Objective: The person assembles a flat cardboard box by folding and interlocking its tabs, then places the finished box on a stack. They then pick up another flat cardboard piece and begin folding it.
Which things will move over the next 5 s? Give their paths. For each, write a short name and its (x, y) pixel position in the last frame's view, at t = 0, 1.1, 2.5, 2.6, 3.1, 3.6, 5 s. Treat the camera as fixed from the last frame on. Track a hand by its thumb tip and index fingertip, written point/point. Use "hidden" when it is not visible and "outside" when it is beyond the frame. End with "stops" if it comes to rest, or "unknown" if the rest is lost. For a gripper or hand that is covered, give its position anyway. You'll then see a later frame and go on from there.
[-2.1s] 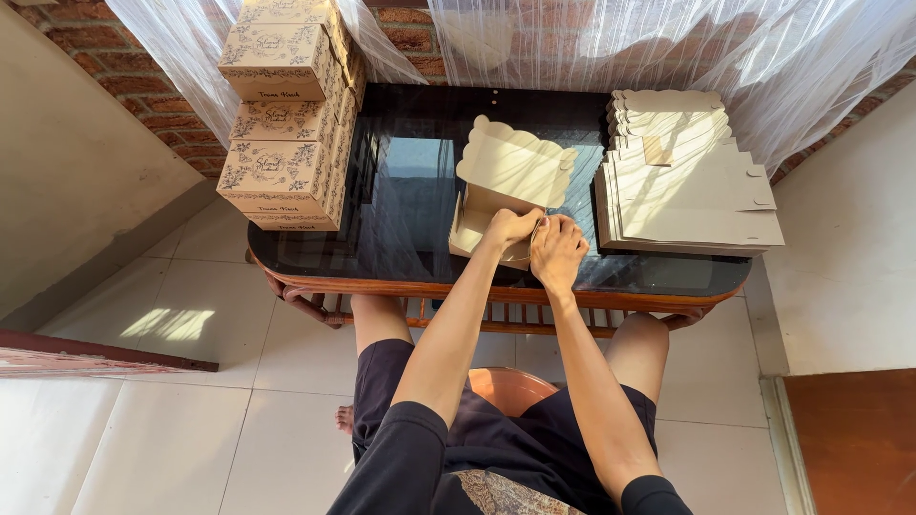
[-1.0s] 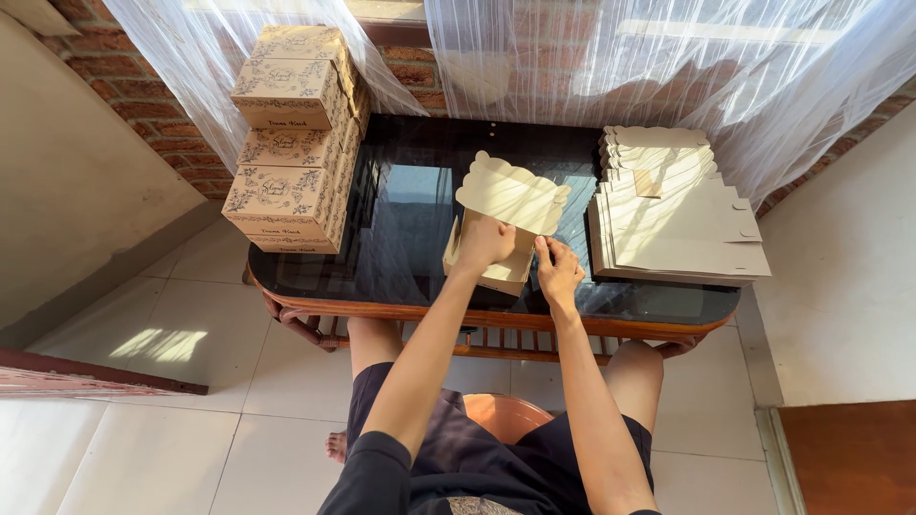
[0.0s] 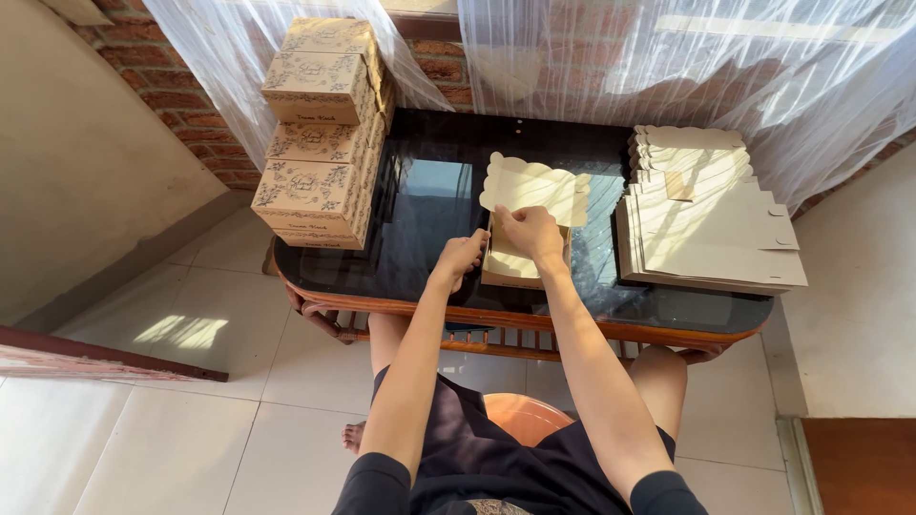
right hand: (499, 213)/(505, 229) (487, 237)/(486, 237) (485, 240)/(484, 241) (485, 240)/(483, 241) (485, 240)/(484, 241) (484, 242)/(480, 248) (488, 246)/(489, 250)

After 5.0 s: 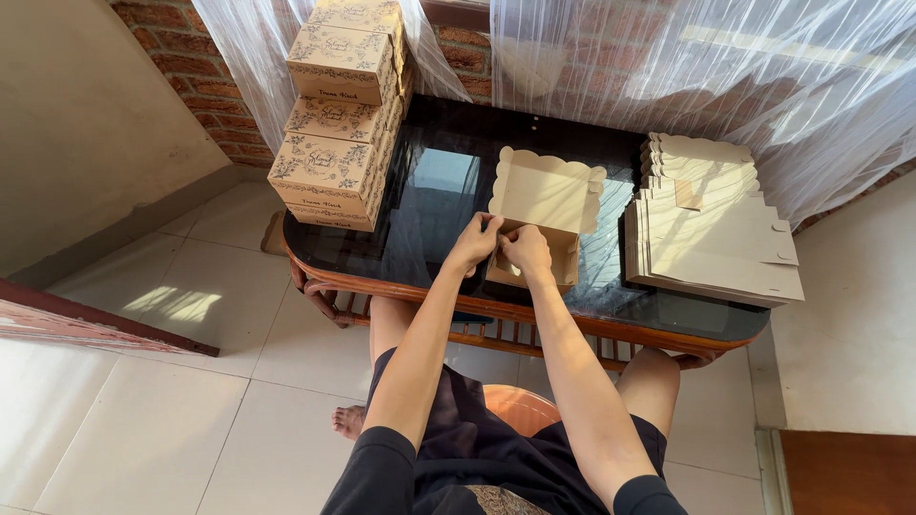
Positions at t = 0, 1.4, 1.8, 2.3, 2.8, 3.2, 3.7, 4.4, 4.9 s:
kraft cardboard box with scalloped lid: (541, 225) (547, 238) (553, 239) (554, 237) (554, 241) (552, 244) (555, 241) (555, 245) (555, 254)
left hand: (501, 219)/(499, 225) (495, 209)/(504, 229) (525, 222)/(519, 226) (532, 175)/(528, 178) (533, 178)/(530, 180) (523, 214)/(523, 188) (522, 222)/(522, 183) (537, 190)/(529, 185) (597, 216)/(602, 187)
right hand: (500, 239)/(500, 243) (602, 240)/(585, 241) (592, 237)/(587, 237) (591, 240)/(585, 246) (593, 241)/(586, 247) (592, 240)/(586, 246) (594, 239)/(588, 246) (615, 205)/(603, 211) (615, 213)/(604, 216)

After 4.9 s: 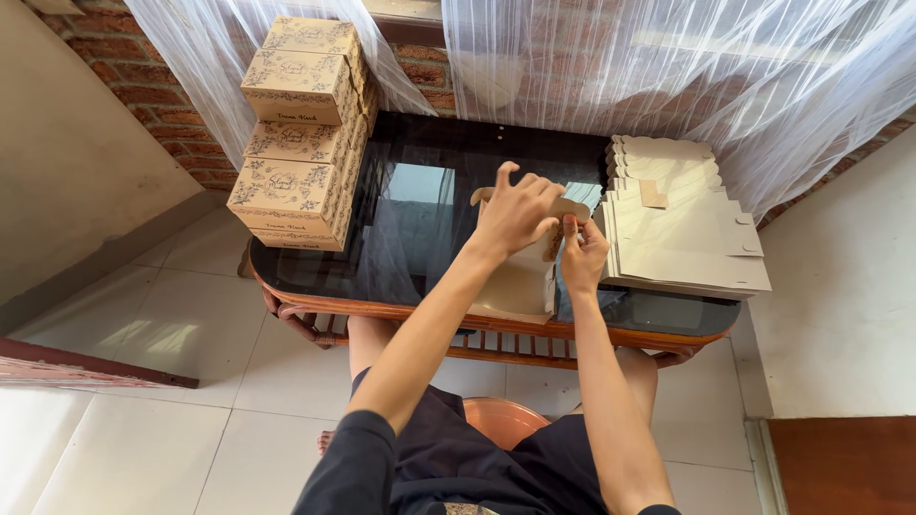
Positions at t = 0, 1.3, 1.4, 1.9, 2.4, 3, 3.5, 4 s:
left hand: (555, 221)/(557, 192) (446, 184)/(469, 169) (469, 204)/(482, 190) (484, 202)/(488, 199) (480, 223)/(482, 215) (476, 203)/(483, 194) (480, 203)/(485, 201) (487, 212)/(490, 208)
right hand: (572, 217)/(563, 220) (553, 256)/(550, 255) (552, 256)/(549, 254) (517, 201)/(521, 178) (490, 207)/(483, 204) (492, 211)/(488, 207) (607, 217)/(591, 205) (566, 228)/(562, 229)

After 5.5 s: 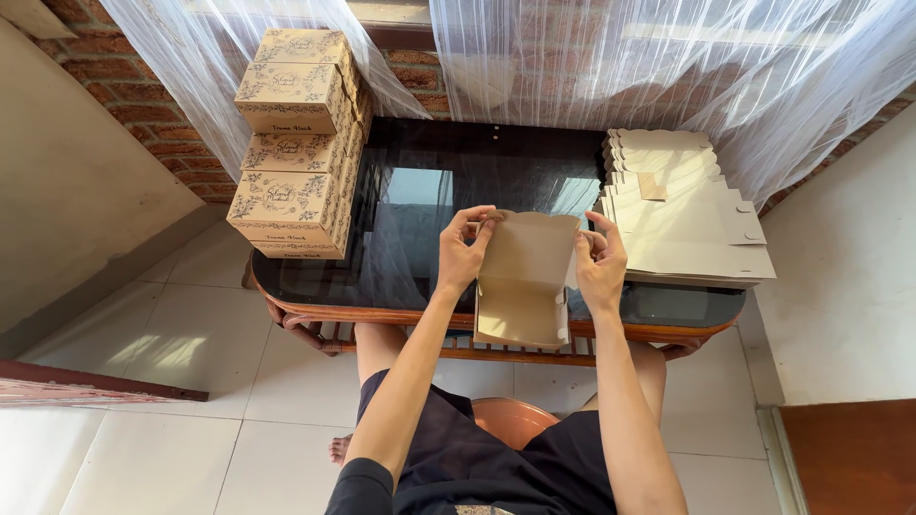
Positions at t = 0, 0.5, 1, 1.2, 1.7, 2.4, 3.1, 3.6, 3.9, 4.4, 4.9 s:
kraft cardboard box with scalloped lid: (524, 280) (520, 286) (518, 285) (518, 292) (518, 295) (515, 304) (509, 294) (512, 290) stops
left hand: (494, 222)/(492, 207) (486, 234)/(496, 223) (494, 237)/(502, 224) (506, 253)/(514, 239) (518, 260)/(523, 260) (537, 265)/(538, 266) (467, 257)/(481, 256) (482, 257)/(479, 239) (493, 236)/(481, 228) (490, 229)/(470, 238) (493, 235)/(476, 234)
right hand: (580, 239)/(584, 215) (573, 247)/(568, 243) (563, 252)/(564, 233) (546, 254)/(543, 247) (540, 260)/(542, 260) (555, 267)/(559, 268) (557, 263)/(559, 265) (558, 258)/(561, 241) (555, 249)/(558, 239) (572, 238)/(577, 246) (578, 251)/(576, 239)

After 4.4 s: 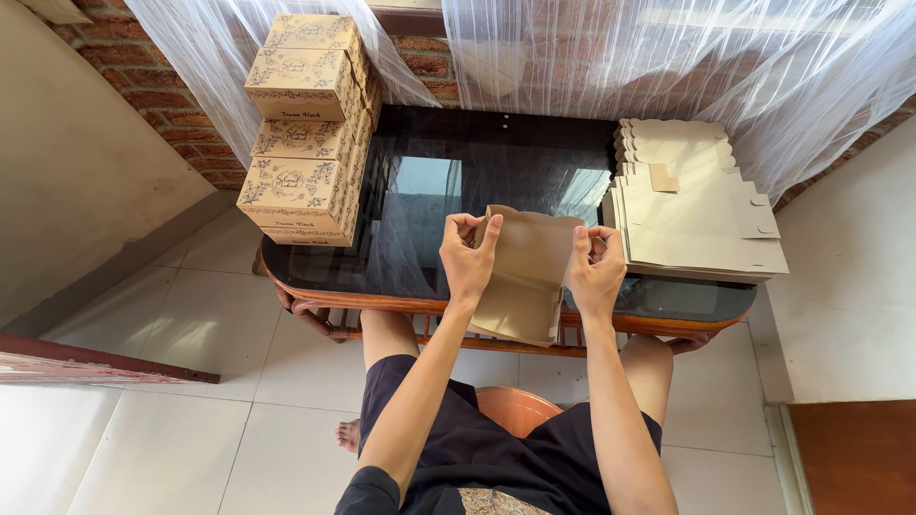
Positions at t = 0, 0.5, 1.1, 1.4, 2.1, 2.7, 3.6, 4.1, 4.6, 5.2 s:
kraft cardboard box with scalloped lid: (522, 276) (523, 277) (521, 276) (521, 276) (521, 276) (517, 273) (507, 265) (499, 264) (495, 264) (492, 266)
left hand: (497, 219)/(477, 228) (500, 225)/(483, 225) (492, 228)/(480, 205) (502, 227)/(482, 217) (486, 232)/(487, 207) (480, 231)/(483, 220) (566, 262)/(549, 253) (552, 258)/(545, 261) (549, 261)/(545, 261) (550, 267)/(547, 266)
right hand: (581, 229)/(585, 238) (586, 243)/(585, 231) (570, 245)/(592, 223) (589, 233)/(590, 236) (592, 248)/(581, 225) (574, 246)/(574, 229) (558, 260)/(565, 243) (563, 260)/(559, 255) (555, 262)/(556, 266) (550, 263)/(551, 265)

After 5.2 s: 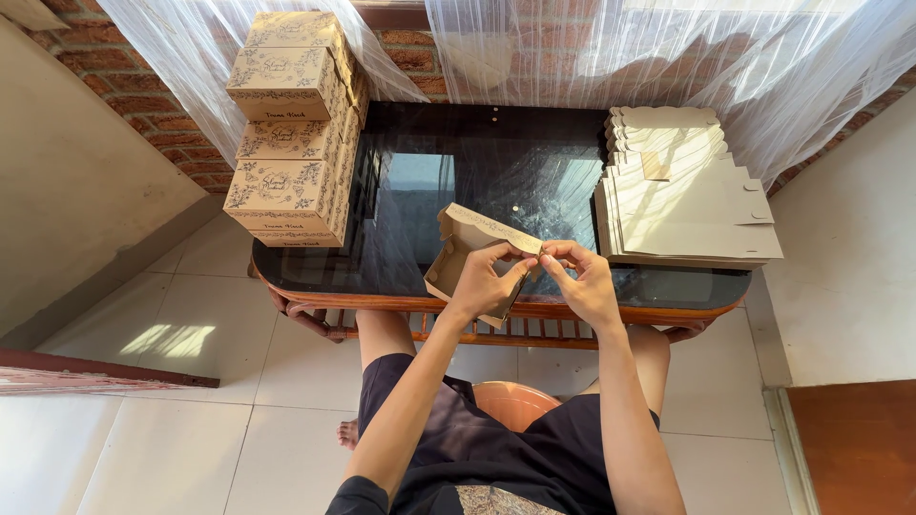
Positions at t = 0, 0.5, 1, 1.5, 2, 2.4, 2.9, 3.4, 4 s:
kraft cardboard box with scalloped lid: (482, 263) (481, 264) (481, 265) (480, 264) (480, 263) (482, 258) (479, 258) (477, 270) (506, 271)
left hand: (541, 262)/(537, 261) (538, 266)/(536, 263) (536, 266)/(536, 260) (538, 267)/(535, 261) (534, 266)/(533, 260) (527, 261)/(534, 256) (530, 256)/(527, 250) (539, 255)/(534, 263) (478, 256)/(478, 251)
right hand: (541, 258)/(542, 260) (539, 258)/(541, 260) (537, 260)/(539, 259) (536, 264)/(537, 263) (538, 260)/(535, 261) (535, 261)/(533, 259) (531, 254)/(533, 243) (525, 263)/(533, 244) (560, 251)/(561, 248)

